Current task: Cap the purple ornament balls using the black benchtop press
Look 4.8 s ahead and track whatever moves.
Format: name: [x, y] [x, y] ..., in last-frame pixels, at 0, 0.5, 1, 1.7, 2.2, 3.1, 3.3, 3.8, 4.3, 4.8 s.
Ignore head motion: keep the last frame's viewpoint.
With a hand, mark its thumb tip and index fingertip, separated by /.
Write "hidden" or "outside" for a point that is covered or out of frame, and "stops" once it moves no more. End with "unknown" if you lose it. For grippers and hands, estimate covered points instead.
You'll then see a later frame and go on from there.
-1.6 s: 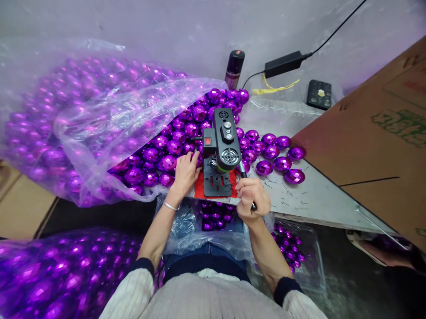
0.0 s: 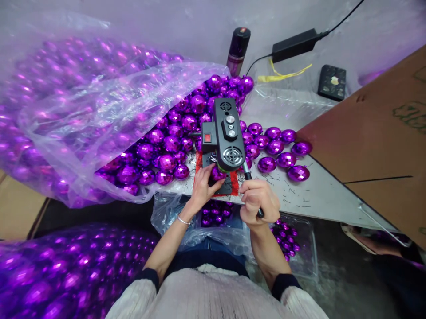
black press lever handle: [257, 205] [248, 205] [239, 201] [254, 204] [255, 206] [259, 203] [256, 205] [247, 204] [239, 201] [254, 205]
shiny purple ornament ball: [218, 174] [218, 173] [218, 174] [213, 228] hidden hidden hidden hidden hidden hidden
shiny purple ornament ball: hidden hidden hidden [176, 167] [188, 166] [218, 175] [218, 174] [219, 175] [218, 174] [224, 196]
left hand: [223, 180]/[216, 165] [224, 180]/[216, 167] [224, 180]/[216, 166] [190, 173]/[176, 160] [184, 169]/[181, 160] [223, 182]/[215, 166] [223, 182]/[215, 165] [223, 183]/[215, 166] [223, 181]/[216, 165] [217, 208]/[208, 186]
right hand: [248, 194]/[240, 202] [243, 202]/[235, 204] [238, 203]/[230, 201] [248, 193]/[240, 202] [248, 193]/[240, 201] [251, 190]/[243, 199] [249, 194]/[241, 202] [244, 202]/[234, 203] [238, 201]/[231, 201] [246, 192]/[238, 200]

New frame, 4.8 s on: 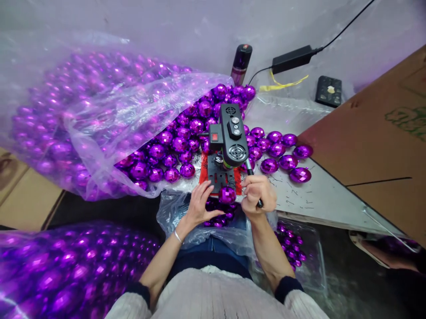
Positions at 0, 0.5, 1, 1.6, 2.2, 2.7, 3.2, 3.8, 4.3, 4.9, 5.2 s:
black press lever handle: [257, 198] [255, 197] [261, 195] [259, 196] [259, 196] [258, 197] [258, 197] [251, 198] [244, 198] [256, 198] [255, 198]
shiny purple ornament ball: hidden [194, 166] [213, 173] [222, 173] [212, 167] [221, 169] [224, 171] [222, 170] [223, 172] [222, 191] [215, 214]
left hand: [221, 206]/[213, 185] [201, 173]/[189, 159] [217, 177]/[208, 166] [225, 183]/[218, 165] [210, 169]/[207, 161] [223, 178]/[217, 164] [228, 180]/[221, 165] [227, 182]/[221, 166] [227, 181]/[221, 166] [214, 194]/[204, 177] [195, 171]/[189, 161]
right hand: [249, 186]/[242, 194] [248, 188]/[241, 195] [253, 182]/[245, 191] [251, 186]/[243, 193] [251, 185]/[244, 193] [251, 186]/[243, 193] [251, 188]/[242, 194] [246, 196]/[237, 198] [241, 197]/[234, 198] [248, 186]/[242, 195] [248, 187]/[241, 195]

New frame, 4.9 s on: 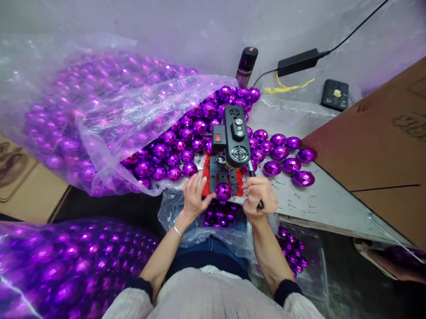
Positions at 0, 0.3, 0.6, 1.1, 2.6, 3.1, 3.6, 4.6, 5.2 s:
shiny purple ornament ball: [224, 191] [216, 214] hidden hidden hidden hidden hidden hidden hidden
shiny purple ornament ball: [190, 169] [190, 169] [199, 171] [209, 176] [225, 176] [225, 175] [225, 175] hidden hidden
shiny purple ornament ball: [187, 155] [187, 155] [187, 155] [187, 155] [187, 155] [187, 155] [187, 155] [190, 153] [211, 174]
left hand: [215, 194]/[206, 177] [197, 171]/[192, 161] [202, 174]/[196, 161] [206, 174]/[206, 169] [232, 183]/[224, 167] [231, 183]/[224, 168] [232, 183]/[224, 167] [194, 160]/[190, 146] [209, 173]/[211, 171]
right hand: [250, 188]/[244, 196] [249, 188]/[243, 196] [250, 189]/[243, 196] [250, 190]/[243, 196] [249, 194]/[241, 198] [247, 198]/[237, 199] [250, 191]/[242, 198] stops

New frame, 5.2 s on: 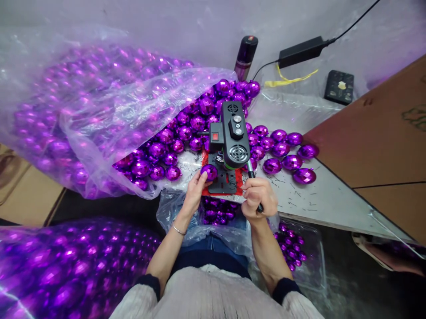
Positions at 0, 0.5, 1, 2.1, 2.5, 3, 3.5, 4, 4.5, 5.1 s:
black press lever handle: [258, 202] [257, 202] [253, 202] [255, 201] [256, 200] [255, 201] [255, 202] [260, 199] [269, 195] [266, 196]
shiny purple ornament ball: [209, 174] [225, 173] [224, 173] [224, 176] [219, 217] hidden hidden hidden hidden hidden
shiny purple ornament ball: [173, 173] [173, 173] [173, 173] [173, 173] [173, 173] [188, 174] [194, 174] [199, 171] [212, 168] [222, 173]
left hand: [207, 172]/[210, 170] [228, 181]/[220, 166] [229, 180]/[222, 166] [229, 182]/[222, 167] [208, 198]/[197, 180] [198, 184]/[200, 173] [199, 175]/[194, 168] [201, 173]/[195, 164] [214, 168]/[210, 163] [228, 181]/[221, 165]
right hand: [249, 191]/[242, 198] [250, 192]/[243, 198] [247, 196]/[240, 199] [250, 192]/[241, 197] [250, 190]/[242, 198] [251, 191]/[241, 197] [249, 191]/[240, 197] [254, 187]/[244, 196] [260, 178]/[249, 191] [258, 181]/[250, 192]

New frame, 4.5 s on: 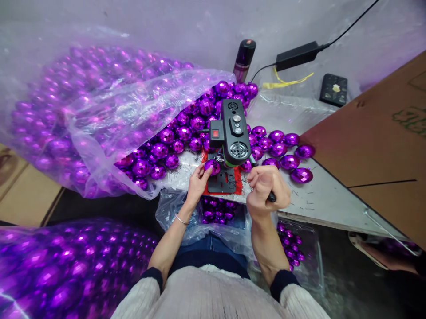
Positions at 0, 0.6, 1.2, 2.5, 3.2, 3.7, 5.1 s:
black press lever handle: [268, 191] [265, 193] [264, 195] [251, 198] [256, 198] stops
shiny purple ornament ball: [212, 167] [222, 172] [223, 172] [223, 172] [223, 219] hidden hidden
shiny purple ornament ball: hidden hidden hidden hidden [170, 162] [184, 158] [224, 174]
left hand: [213, 167]/[209, 163] [227, 180]/[220, 164] [227, 178]/[222, 165] [227, 179]/[221, 164] [178, 167]/[174, 155] [190, 163]/[183, 149] [227, 183]/[222, 164]
right hand: [259, 175]/[249, 188] [257, 179]/[249, 189] [256, 181]/[246, 191] [247, 193]/[239, 196] [250, 187]/[242, 195] [249, 188]/[241, 195] [248, 191]/[241, 195]

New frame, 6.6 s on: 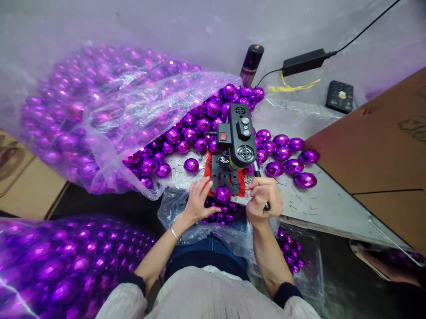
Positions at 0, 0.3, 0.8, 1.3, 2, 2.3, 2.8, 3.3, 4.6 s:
black press lever handle: [264, 200] [262, 200] [267, 198] [267, 198] [265, 199] [256, 200] [255, 201] [254, 200] [260, 200]
shiny purple ornament ball: [192, 166] [191, 163] [212, 167] [225, 173] [228, 174] [228, 174] [228, 174] [228, 174] hidden
left hand: [220, 206]/[210, 180] [198, 165]/[188, 155] [211, 167]/[209, 159] [227, 182]/[221, 167] [230, 183]/[226, 167] [230, 183]/[226, 167] [230, 183]/[225, 167] [230, 182]/[225, 167] [181, 161]/[177, 149]
right hand: [258, 188]/[248, 196] [257, 188]/[247, 197] [261, 185]/[251, 195] [260, 185]/[250, 194] [257, 190]/[248, 197] [252, 196]/[243, 198] [251, 200]/[241, 199] [253, 195]/[242, 198] [253, 189]/[244, 196]

